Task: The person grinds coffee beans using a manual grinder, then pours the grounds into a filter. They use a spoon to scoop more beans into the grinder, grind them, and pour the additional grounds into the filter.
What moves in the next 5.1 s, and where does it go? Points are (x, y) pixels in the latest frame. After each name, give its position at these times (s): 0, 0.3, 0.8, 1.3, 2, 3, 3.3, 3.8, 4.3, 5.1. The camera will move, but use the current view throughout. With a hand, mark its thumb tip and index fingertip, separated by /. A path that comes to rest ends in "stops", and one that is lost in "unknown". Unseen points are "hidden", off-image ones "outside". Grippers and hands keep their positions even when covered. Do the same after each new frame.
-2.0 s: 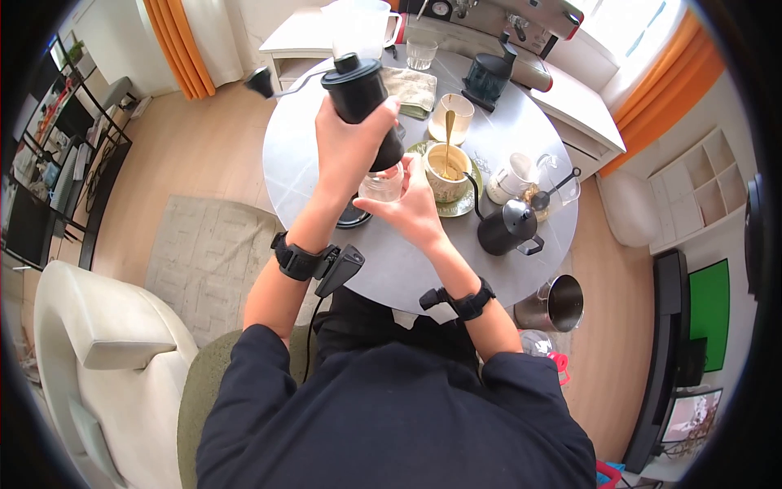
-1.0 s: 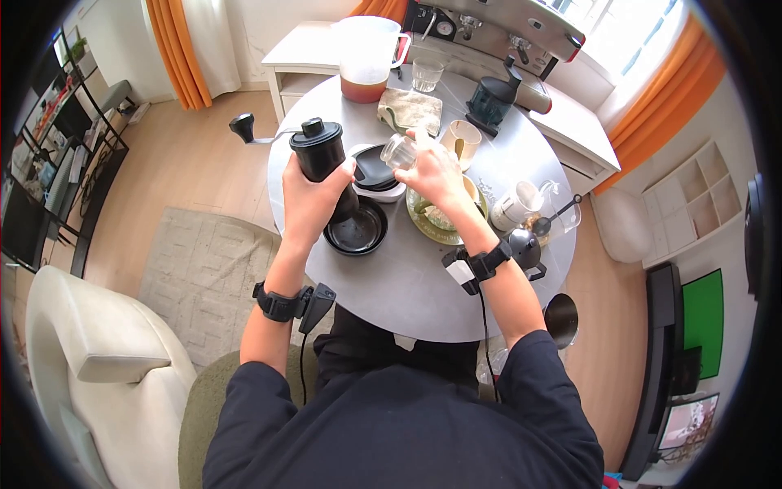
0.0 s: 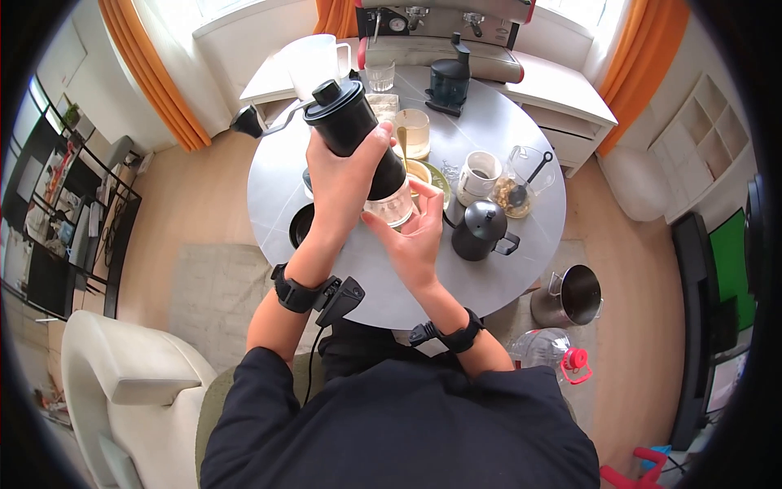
black manual coffee grinder body: (359, 142) (386, 142) (382, 151) (339, 84) (338, 118) stops
grinder lid with crank handle: (332, 99) (359, 97) (352, 99) (314, 52) (330, 101) stops
clear grinder catch jar: (392, 204) (408, 203) (400, 223) (366, 133) (342, 145) hidden hidden hidden hidden (342, 146)
black oval dosing tray: (328, 171) (328, 171) (328, 171) (328, 171) (328, 171) (357, 143) (448, 144) (476, 141) (333, 164) (330, 167)
black gooseneck kettle: (480, 230) (480, 230) (480, 230) (480, 230) (480, 230) (488, 231) (498, 238) (501, 238) (495, 241) (537, 226)
left hand: (387, 128)/(369, 121) (403, 124)/(392, 116) (388, 138)/(390, 118) (343, 71)/(336, 70) (349, 119)/(334, 114) (353, 167)/(335, 140) (436, 164)/(432, 116) (456, 159)/(481, 112) (333, 185)/(306, 153) (322, 202)/(292, 154)
right hand: (363, 217)/(404, 178) (387, 214)/(426, 177) (446, 193)/(384, 197) (427, 244)/(402, 223) (525, 247)/(522, 239) (508, 249)/(512, 245) (513, 262)/(517, 256) (516, 265)/(519, 261) (512, 261)/(514, 271) (571, 252)/(563, 259)

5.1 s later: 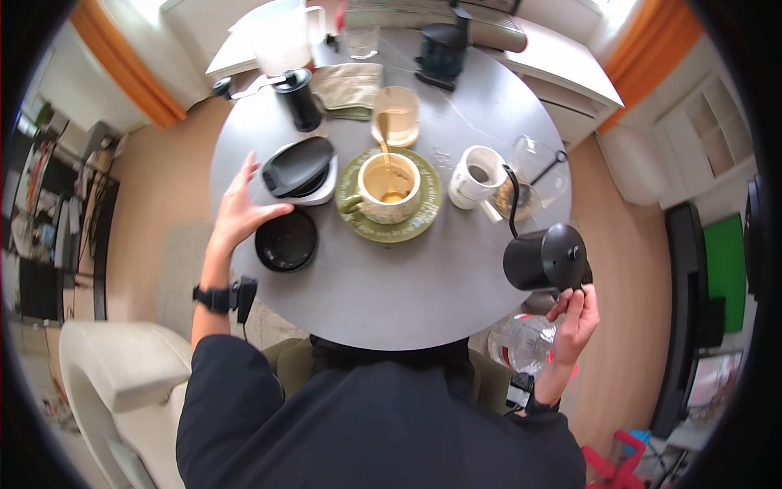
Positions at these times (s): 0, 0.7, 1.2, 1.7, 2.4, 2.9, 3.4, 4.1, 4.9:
black gooseneck kettle: (545, 259) (568, 240) (568, 231) (568, 223) (557, 242) (473, 287) (444, 278) stops
white mesh coffee filter: (481, 169) (481, 169) (481, 169) (481, 169) (481, 169) (481, 169) (481, 169) (482, 171) (469, 136)
white cup with stick handle: (468, 192) (468, 192) (468, 192) (468, 192) (468, 192) (468, 192) (468, 192) (471, 198) (461, 174)
left hand: (287, 210)/(250, 151) (271, 233)/(262, 208) (275, 235)/(268, 209) (276, 235)/(267, 210) (289, 235)/(280, 206) (393, 200)/(408, 145) (456, 180)/(479, 131) (477, 192)/(492, 139) (472, 163)/(477, 94)
right hand: (578, 289)/(567, 293) (595, 260)/(594, 276) (591, 251)/(600, 265) (592, 242)/(602, 256) (588, 264)/(578, 281) (507, 292)/(508, 301) (475, 286)/(486, 289) (497, 215)/(486, 209) (481, 190)/(468, 203)

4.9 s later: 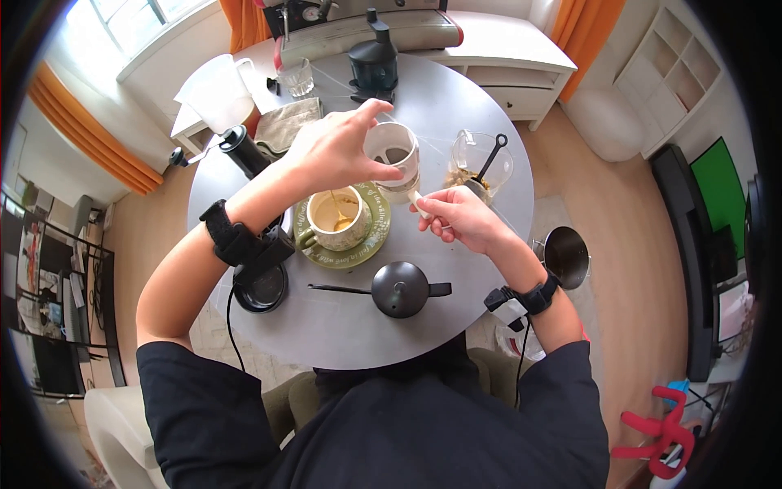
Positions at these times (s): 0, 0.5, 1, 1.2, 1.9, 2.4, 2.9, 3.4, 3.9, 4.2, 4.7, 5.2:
black manual coffee grinder body: (246, 153) (246, 153) (246, 153) (246, 153) (246, 153) (246, 153) (246, 153) (246, 153) (246, 153) (246, 153) (247, 154) (221, 143)
grinder lid with crank handle: (232, 138) (232, 138) (232, 138) (232, 138) (232, 138) (232, 138) (232, 138) (232, 138) (232, 138) (232, 138) (235, 136) (200, 118)
black gooseneck kettle: (400, 290) (400, 290) (400, 290) (400, 290) (400, 290) (400, 290) (400, 290) (400, 290) (400, 290) (400, 290) (429, 261) (435, 249)
white mesh coffee filter: (391, 149) (314, 167) (304, 181) (304, 181) (308, 195) (307, 193) (300, 161) (417, 172) (420, 177) stops
white cup with stick handle: (398, 186) (362, 175) (356, 176) (355, 176) (342, 102) (338, 102) (368, 143) (416, 205) stops
left hand: (395, 175)/(387, 107) (322, 193)/(301, 118) (312, 206)/(290, 135) (313, 207)/(289, 138) (315, 218)/(292, 156) (314, 216)/(292, 155) (306, 172)/(282, 126) (426, 198)/(412, 134) (425, 203)/(415, 144) (321, 182)/(293, 182) (260, 155)/(240, 150) (235, 148)/(222, 134)
right hand: (417, 197)/(411, 213) (374, 197)/(383, 214) (373, 195)/(387, 206) (374, 195)/(386, 205) (354, 114)/(363, 128) (350, 112)/(366, 129) (388, 156)/(388, 173) (433, 213)/(428, 228) (441, 209)/(440, 225) (445, 292)/(441, 281) (469, 261)/(470, 258) (472, 268)/(482, 237)

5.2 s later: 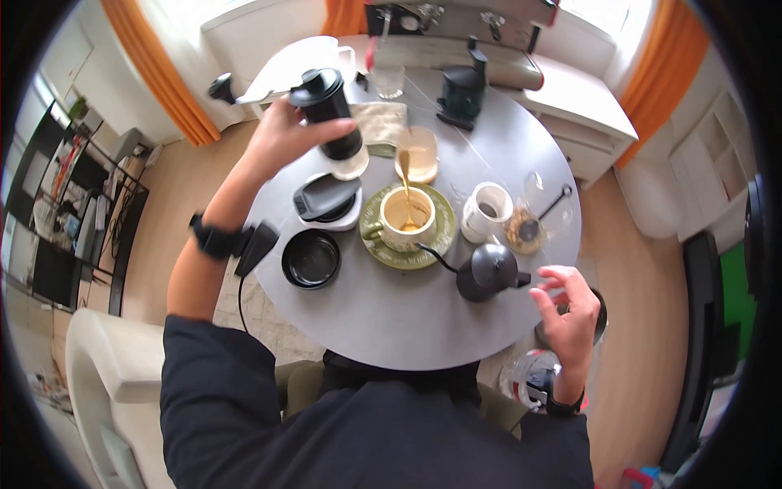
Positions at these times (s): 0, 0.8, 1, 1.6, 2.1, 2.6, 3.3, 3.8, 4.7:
black manual coffee grinder body: (330, 116) (416, 307) (412, 305) stops
grinder lid with crank handle: (318, 86) (413, 301) (444, 319) (370, 288) (344, 328) (361, 329) (365, 330) (369, 332) (375, 333)
clear grinder catch jar: (348, 163) (419, 314) (413, 313) stops
left hand: (345, 125)/(330, 108) (403, 351)/(387, 329) (416, 322)/(410, 292) (362, 281)/(351, 264) (336, 323)/(338, 309) (346, 321)/(351, 311) unknown
right hand: (528, 293)/(542, 269) (406, 326)/(426, 289) (401, 327)/(422, 288) (406, 328)/(425, 286) (572, 192)/(585, 184) (559, 197)/(557, 192) (563, 192)/(560, 189) (573, 192)/(571, 188) (562, 204)/(560, 195)

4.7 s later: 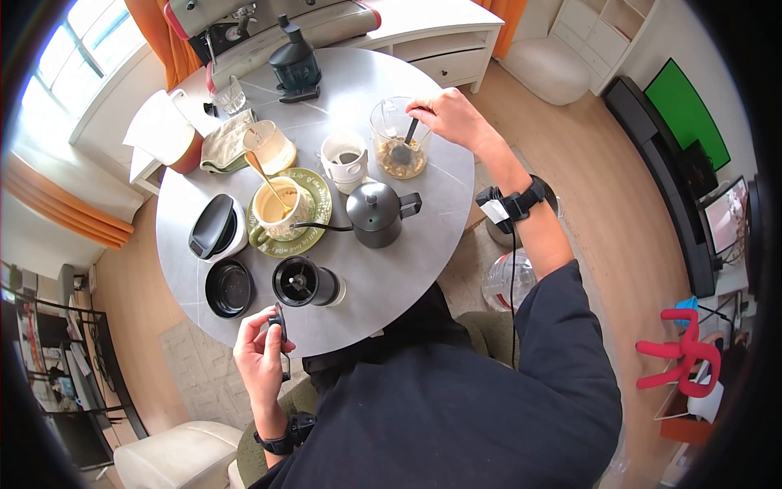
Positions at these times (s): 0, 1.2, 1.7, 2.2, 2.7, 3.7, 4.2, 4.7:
grinder lid with crank handle: (279, 325) hidden (280, 326) (280, 326) (280, 325) (284, 325) (283, 325) (284, 309)
black long-handled coffee scoop: (408, 134) (412, 129) (409, 135) (410, 134) (409, 136) (418, 105) (328, 199) (292, 257)
right hand: (412, 111)/(408, 105) (418, 104)/(414, 101) (411, 113)/(406, 107) (410, 113)/(406, 107) (410, 116)/(405, 110) (450, 78)/(446, 78) (366, 138)/(353, 131) (335, 237)/(314, 237)

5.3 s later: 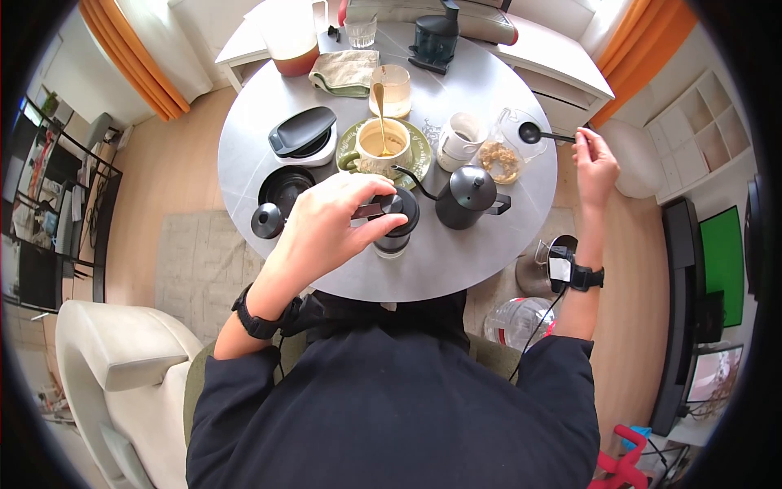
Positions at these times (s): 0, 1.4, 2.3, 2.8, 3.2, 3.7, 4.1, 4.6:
clear grinder catch jar: (390, 252) (403, 242) hidden hidden hidden hidden hidden hidden
black long-handled coffee scoop: (549, 136) (527, 149) stops
left hand: (397, 220)/(386, 191) (316, 145)/(310, 132) (298, 300)/(317, 294) (441, 143)/(449, 112) (400, 357)/(430, 343) (330, 134)/(327, 124) (483, 180)/(497, 155) (321, 322)/(334, 308)
right hand: (580, 134)/(578, 129) (373, 245)/(398, 199) stops

